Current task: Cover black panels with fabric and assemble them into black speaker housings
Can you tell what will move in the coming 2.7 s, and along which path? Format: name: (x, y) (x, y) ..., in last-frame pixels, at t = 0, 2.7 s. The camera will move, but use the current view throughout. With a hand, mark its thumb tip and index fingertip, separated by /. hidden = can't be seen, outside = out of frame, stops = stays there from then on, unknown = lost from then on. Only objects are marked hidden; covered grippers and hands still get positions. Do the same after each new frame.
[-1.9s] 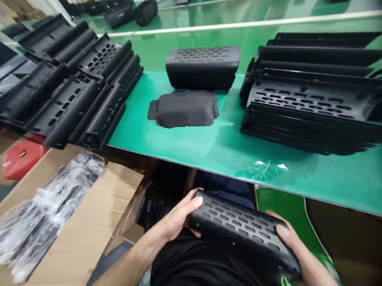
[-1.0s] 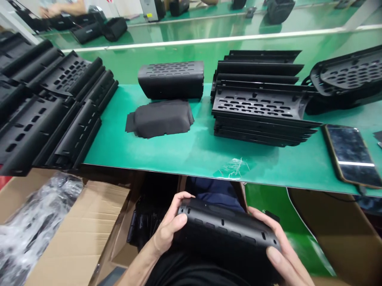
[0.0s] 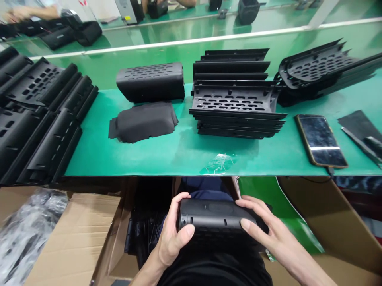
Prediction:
right hand: (242, 219)/(237, 204) (259, 205)/(246, 196)

